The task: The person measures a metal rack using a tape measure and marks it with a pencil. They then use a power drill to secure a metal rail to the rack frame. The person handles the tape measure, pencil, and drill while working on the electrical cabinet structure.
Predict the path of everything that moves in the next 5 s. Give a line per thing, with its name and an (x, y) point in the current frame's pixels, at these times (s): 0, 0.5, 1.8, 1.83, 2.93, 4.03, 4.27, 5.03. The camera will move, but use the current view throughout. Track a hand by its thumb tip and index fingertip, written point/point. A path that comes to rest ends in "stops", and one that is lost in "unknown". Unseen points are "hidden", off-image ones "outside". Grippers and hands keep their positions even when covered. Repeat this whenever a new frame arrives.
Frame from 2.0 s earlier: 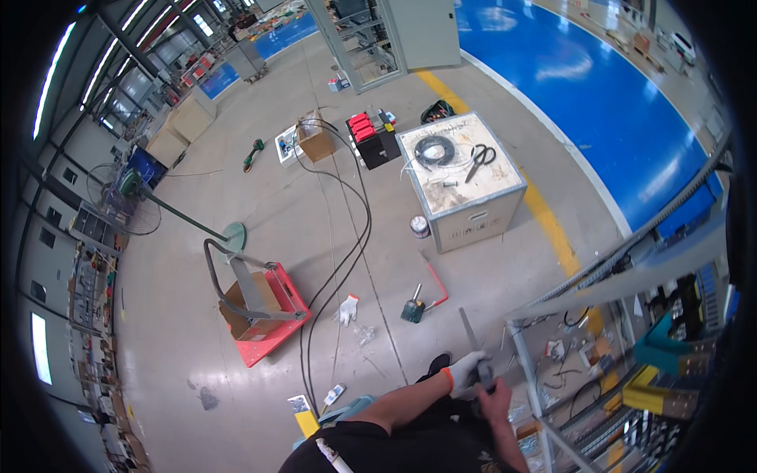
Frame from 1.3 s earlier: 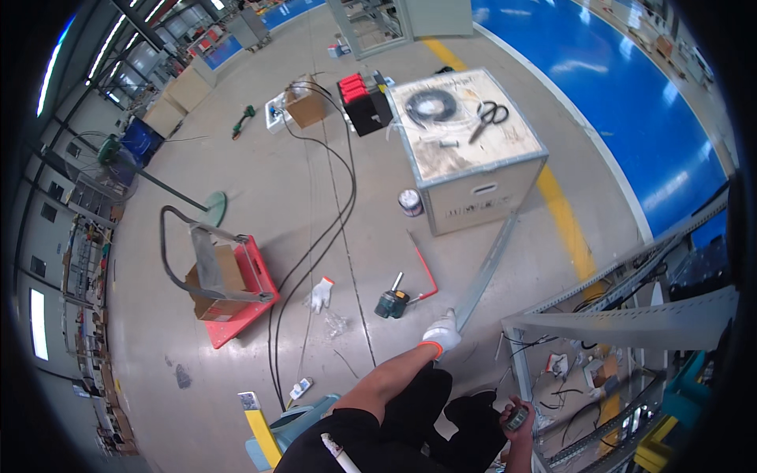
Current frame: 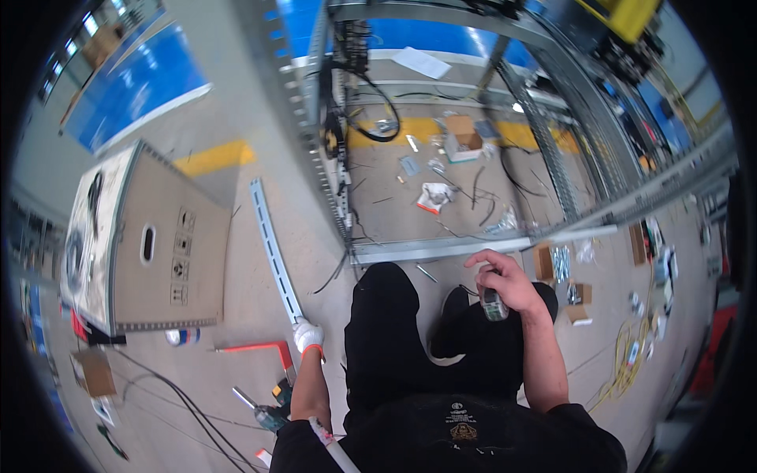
tape measure: (493, 304) (496, 320) (478, 309) (478, 309) (478, 308) (474, 306) (475, 306) (469, 302)
white cigarette: (332, 446) (332, 446) (379, 391) (377, 392) hidden hidden hidden hidden
left hand: (317, 325)/(297, 317) (353, 285)/(358, 280) (419, 463)/(513, 470) (419, 472)/(516, 469) (305, 282)/(299, 283) (323, 257)/(316, 253) (323, 257)/(318, 253) (327, 254)/(328, 256)
right hand: (481, 280)/(469, 268) (481, 301)/(481, 290) (458, 295)/(458, 276) (458, 295)/(458, 276) (458, 294)/(456, 275) (455, 292)/(455, 275) stops

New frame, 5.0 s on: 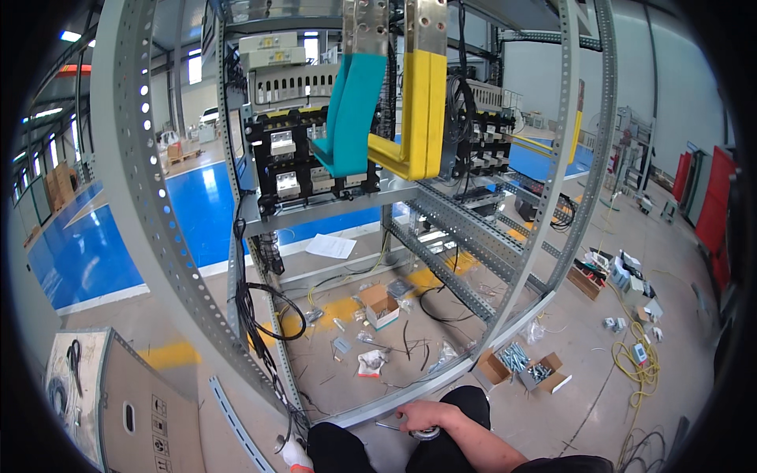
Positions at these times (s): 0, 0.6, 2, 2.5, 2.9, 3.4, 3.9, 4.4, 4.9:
tape measure: (425, 432) (423, 432) (419, 433) (418, 432) (444, 426) (416, 394) (418, 403) (425, 416) (428, 423)
left hand: (291, 431)/(293, 433) (283, 429)/(289, 432) (287, 431)/(284, 431) (258, 448)/(257, 450) (268, 467)/(270, 472) outside outside outside outside
right hand: (402, 428)/(399, 417) (398, 430)/(395, 418) (397, 430)/(398, 419) (396, 430)/(395, 418) (423, 424)/(423, 417) (402, 393)/(400, 393) (399, 400)/(398, 398) (408, 417)/(407, 411) (409, 421)/(410, 416)

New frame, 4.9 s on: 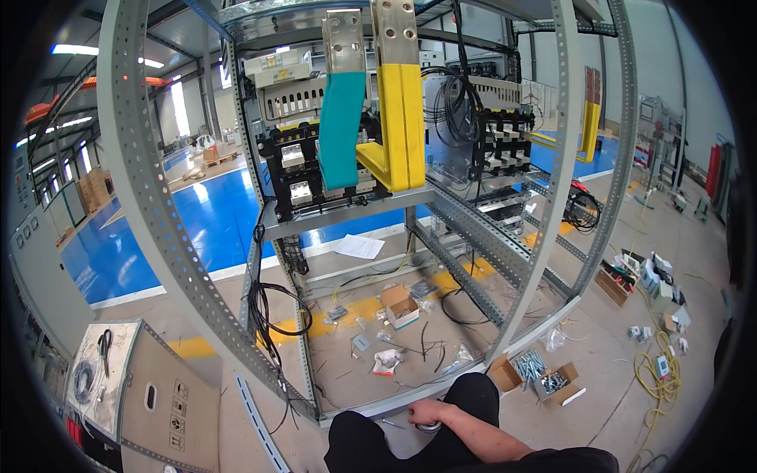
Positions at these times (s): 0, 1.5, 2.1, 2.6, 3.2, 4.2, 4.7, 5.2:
tape measure: (428, 425) (422, 432) (427, 433) (427, 434) (425, 436) (423, 437) (408, 437) (409, 434)
white cigarette: hidden (361, 437) (343, 437) (333, 444) (366, 425) (359, 352) (325, 401) (326, 401)
left hand: (298, 472)/outside (305, 452)/(334, 407) outside/(423, 460) outside/(436, 467) outside/(433, 432) (347, 394)/(355, 348) (332, 403)/(329, 397) (340, 399)/(336, 397)
right hand: (409, 421)/(412, 416) (405, 426)/(409, 421) (409, 428)/(411, 422) (410, 428)/(411, 422) (409, 428)/(410, 423) (410, 428)/(412, 425) (401, 429)/(401, 426) (401, 428)/(402, 425)

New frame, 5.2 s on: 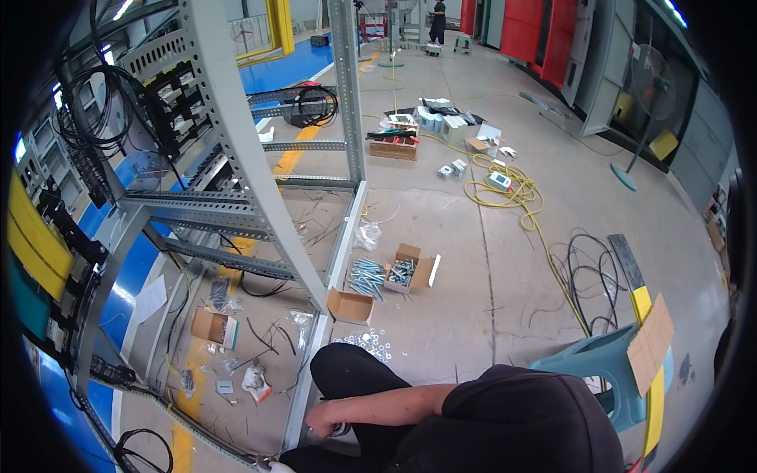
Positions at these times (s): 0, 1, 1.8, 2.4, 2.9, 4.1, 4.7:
tape measure: (338, 429) (342, 426) (352, 417) stops

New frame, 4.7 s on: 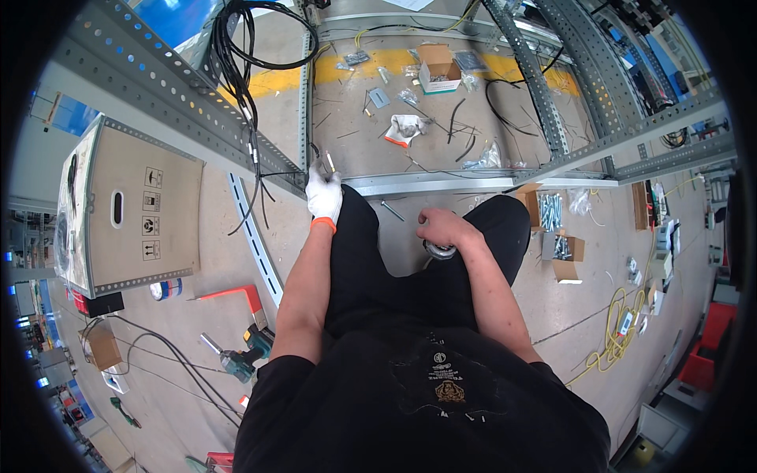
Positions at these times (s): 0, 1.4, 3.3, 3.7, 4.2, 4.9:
tape measure: (440, 248) (431, 249) (418, 237) stops
left hand: (336, 174)/(322, 163) (331, 174)/(335, 168) stops
right hand: (420, 232)/(423, 223) (416, 233)/(419, 226) (404, 228)/(408, 223) (403, 224)/(407, 218) stops

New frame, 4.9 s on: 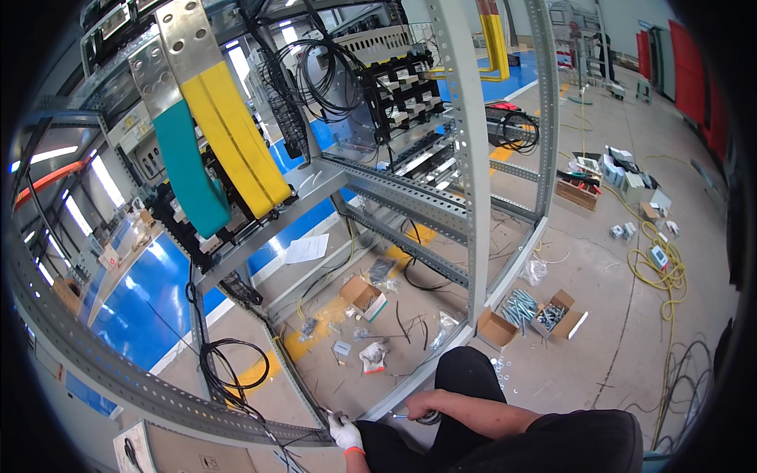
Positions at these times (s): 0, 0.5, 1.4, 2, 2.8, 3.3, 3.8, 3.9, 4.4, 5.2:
tape measure: (428, 416) (436, 414) (443, 411) (440, 400) (426, 387) (423, 380) (427, 391) (430, 393) hidden hidden
white cigarette: (331, 414) (342, 410) (314, 386) outside hidden hidden hidden hidden hidden hidden
left hand: (342, 418)/(341, 414) (346, 417)/(337, 417) (322, 393)/(312, 391) outside unknown
right hand: (411, 418)/(415, 413) (415, 418)/(419, 412) (423, 414)/(427, 409) (421, 407)/(423, 403) (412, 397)/(414, 394) (411, 392)/(413, 389) (412, 400)/(415, 396) (414, 402)/(422, 397) (412, 387)/(415, 384) (414, 405)/(421, 403)

